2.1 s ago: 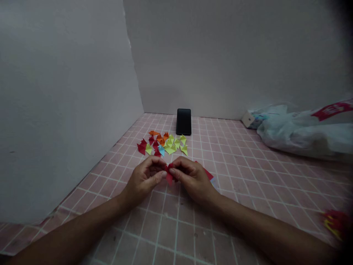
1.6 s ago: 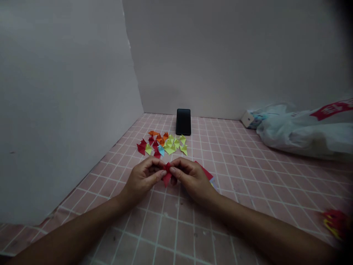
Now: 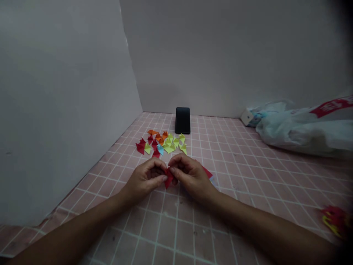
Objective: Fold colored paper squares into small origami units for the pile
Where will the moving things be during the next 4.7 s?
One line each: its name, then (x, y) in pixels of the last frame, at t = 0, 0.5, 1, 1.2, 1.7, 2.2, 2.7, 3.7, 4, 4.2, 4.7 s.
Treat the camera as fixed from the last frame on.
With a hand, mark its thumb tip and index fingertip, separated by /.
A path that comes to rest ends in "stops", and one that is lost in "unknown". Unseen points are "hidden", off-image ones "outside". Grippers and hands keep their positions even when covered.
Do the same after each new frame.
small red origami unit: (169, 177) (166, 173) (166, 172) (166, 170) (166, 171) (166, 170) (167, 171) (167, 174) stops
left hand: (167, 177)/(167, 172) (165, 172)/(164, 166) (163, 169)/(164, 171) (160, 169)/(163, 170) (161, 171)/(164, 173) (160, 171)/(162, 173) (160, 173)/(161, 175) (161, 174)/(162, 165) (164, 173)/(164, 172) (166, 174)/(165, 172) (168, 174)/(165, 171)

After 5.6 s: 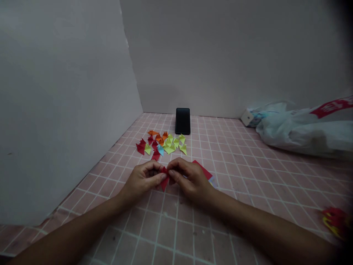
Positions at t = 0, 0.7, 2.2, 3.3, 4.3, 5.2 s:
left hand: (167, 175)/(167, 173) (166, 174)/(161, 170) (165, 176)/(166, 172) stops

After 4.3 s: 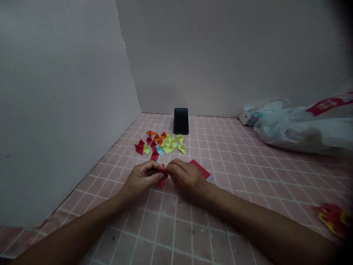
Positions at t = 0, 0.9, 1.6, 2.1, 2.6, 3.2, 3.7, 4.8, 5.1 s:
small red origami unit: (164, 176) (164, 174) (163, 174) (164, 174) (163, 176) (163, 177) (162, 178) (162, 170) (160, 166)
right hand: (170, 173)/(165, 177) (168, 166)/(166, 171) (167, 168)/(163, 170) (166, 167)/(166, 171) (159, 167)/(155, 171) (163, 166)/(164, 170) (164, 166)/(164, 173) (211, 192)/(212, 200) (225, 206)/(226, 214)

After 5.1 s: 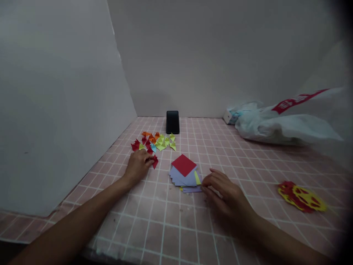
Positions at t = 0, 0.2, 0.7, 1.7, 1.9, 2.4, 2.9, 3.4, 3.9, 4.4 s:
red square paper: (184, 165) (184, 165) (184, 165) (192, 175) (192, 175) (193, 175) (194, 174) (197, 184) (199, 190) (201, 189)
left hand: (154, 160)/(155, 161) (151, 157)/(152, 155) (176, 167)/(178, 156) (193, 184)/(192, 178) (193, 184)/(193, 180) (188, 181)/(193, 164) (188, 180)/(194, 162) (191, 179)/(190, 184) (192, 178)/(188, 190) (194, 181)/(189, 185)
right hand: (205, 185)/(204, 191) (210, 182)/(209, 187) (211, 179)/(209, 182) (203, 184)/(197, 180) (203, 183)/(197, 179) (210, 177)/(205, 169) (210, 178)/(205, 172) (210, 180)/(208, 183) (209, 180)/(211, 188) (211, 184)/(207, 175)

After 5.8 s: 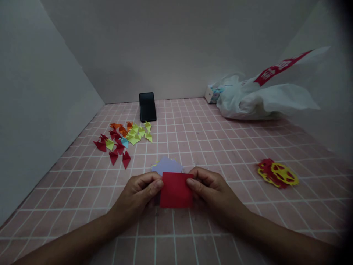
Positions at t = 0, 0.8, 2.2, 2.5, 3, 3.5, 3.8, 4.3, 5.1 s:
red square paper: (176, 190) (172, 188) (180, 217) (181, 225) (178, 217) (172, 223) (170, 219) (162, 180) (164, 181)
left hand: (165, 181)/(162, 193) (164, 175)/(167, 185) (170, 200)/(172, 207) (173, 204)/(178, 198) (171, 200)/(179, 195) (169, 204)/(174, 199) (166, 201)/(172, 194) (146, 168)/(144, 169) (160, 177)/(154, 179)
right hand: (185, 179)/(189, 188) (181, 183)/(187, 191) (181, 196)/(184, 202) (179, 192)/(184, 198) (179, 189)/(183, 197) (176, 195)/(182, 202) (172, 190)/(180, 199) (178, 163)/(181, 171) (166, 178)/(167, 179)

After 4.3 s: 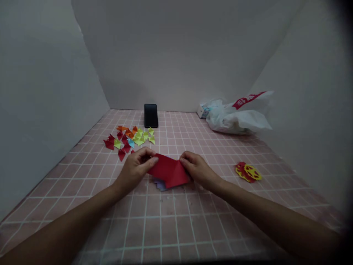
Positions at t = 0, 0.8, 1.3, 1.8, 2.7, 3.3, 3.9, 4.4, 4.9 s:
left hand: (159, 159)/(157, 161) (168, 168)/(162, 170) (164, 168)/(164, 167) (161, 169)/(166, 166) (165, 167)/(165, 167) (163, 162)/(158, 161) (163, 162)/(162, 164) stops
right hand: (180, 160)/(182, 166) (173, 168)/(172, 170) (177, 169)/(174, 167) (180, 169)/(179, 168) (177, 167)/(178, 168) (177, 168)/(180, 171) (178, 168)/(180, 171) (178, 168)/(181, 172) (177, 168)/(178, 164)

